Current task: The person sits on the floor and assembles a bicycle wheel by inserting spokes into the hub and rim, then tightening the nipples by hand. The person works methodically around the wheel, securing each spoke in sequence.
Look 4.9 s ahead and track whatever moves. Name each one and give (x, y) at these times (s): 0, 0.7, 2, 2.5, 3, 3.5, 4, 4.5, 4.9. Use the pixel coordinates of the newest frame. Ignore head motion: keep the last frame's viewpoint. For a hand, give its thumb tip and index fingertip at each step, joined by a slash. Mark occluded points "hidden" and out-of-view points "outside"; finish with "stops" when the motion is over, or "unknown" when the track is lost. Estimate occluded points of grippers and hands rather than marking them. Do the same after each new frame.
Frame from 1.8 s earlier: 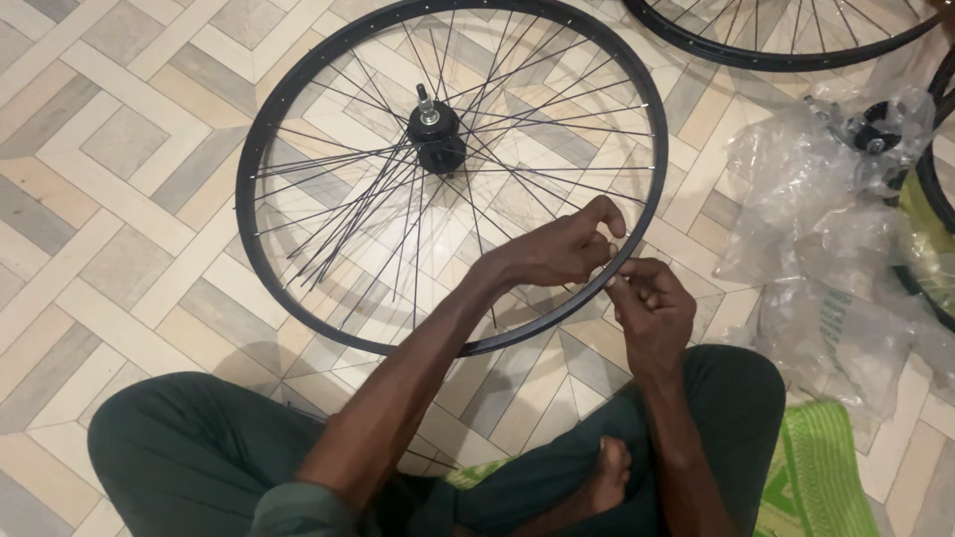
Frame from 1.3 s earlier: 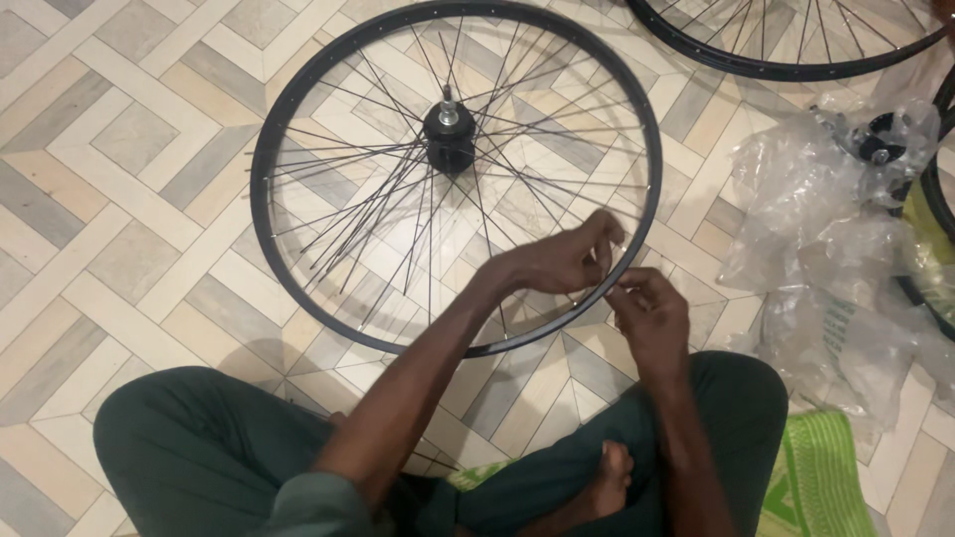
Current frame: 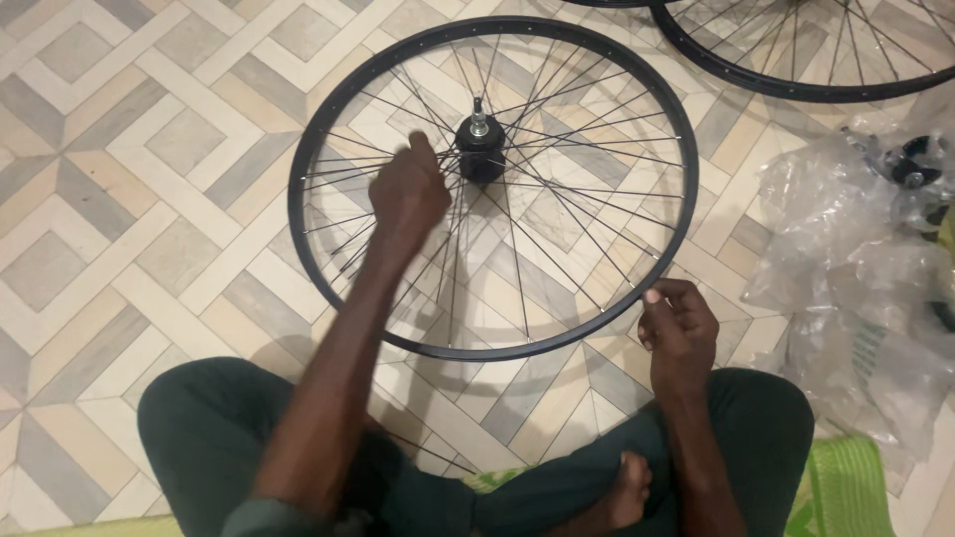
black spoked bicycle wheel: (491, 183) (492, 184) (492, 179) (476, 191) (469, 192) (470, 195) (469, 194) (469, 193) (480, 190)
left hand: (430, 170)/(423, 149) (469, 182)/(451, 168) (547, 228)/(526, 193) (578, 215)/(515, 187) (574, 216)/(513, 191) (571, 218)/(511, 192) (570, 220)/(511, 192) (568, 222)/(511, 193) (578, 233)/(546, 216)
right hand: (653, 296)/(649, 294) (651, 298)/(647, 297) (627, 285)/(657, 263) (688, 277)/(680, 266) (674, 277)/(673, 267) (650, 283)/(666, 274) (642, 290)/(657, 276) (644, 292)/(661, 277) (646, 286)/(653, 274)

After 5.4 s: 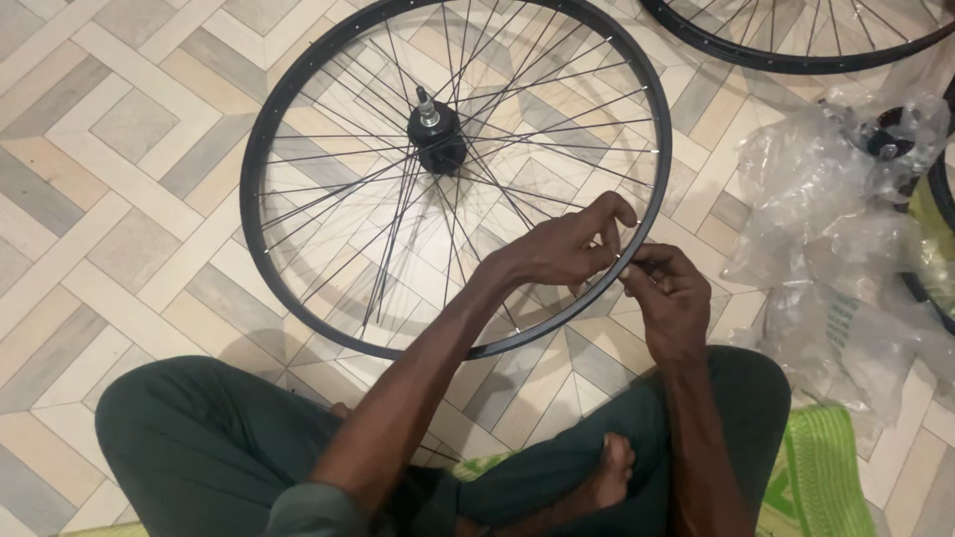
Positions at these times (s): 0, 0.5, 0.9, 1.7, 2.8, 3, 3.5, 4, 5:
left hand: (618, 253)/(626, 227) (620, 241)/(624, 218) (618, 246)/(626, 196) (608, 248)/(618, 202) (594, 300)/(587, 289) (615, 258)/(607, 264) (605, 253)/(611, 235) (601, 259)/(608, 242) (614, 256)/(619, 243)
right hand: (625, 270)/(630, 254) (625, 268)/(631, 255) (625, 269)/(632, 256) (656, 270)/(653, 262) (629, 274)/(619, 279) (666, 265)/(657, 253) (624, 282)/(630, 278) (616, 286)/(626, 281) (614, 287)/(625, 272)

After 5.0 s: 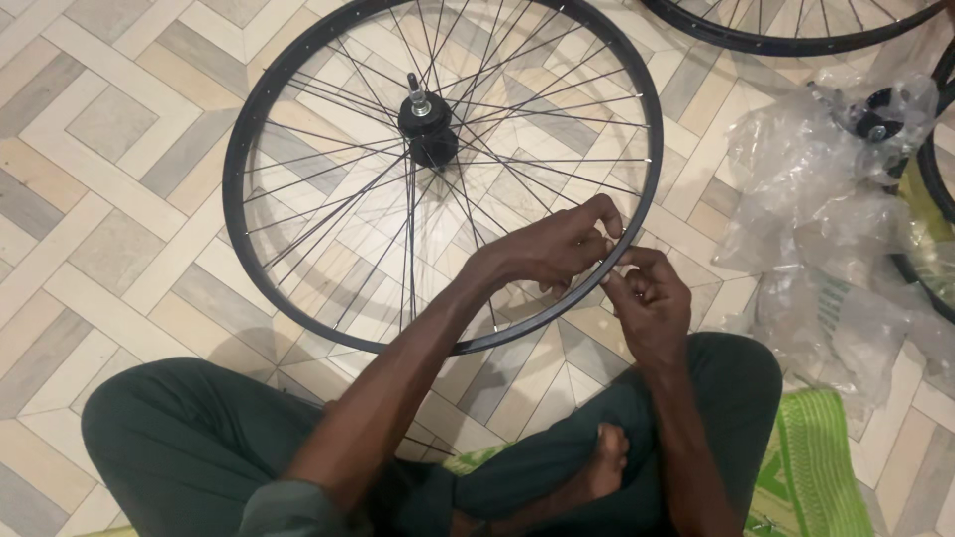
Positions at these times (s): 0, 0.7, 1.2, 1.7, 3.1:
left hand: (604, 246)/(608, 233) (605, 247)/(609, 232) (599, 246)/(608, 230) (597, 257)/(608, 231) (416, 133)/(398, 101)

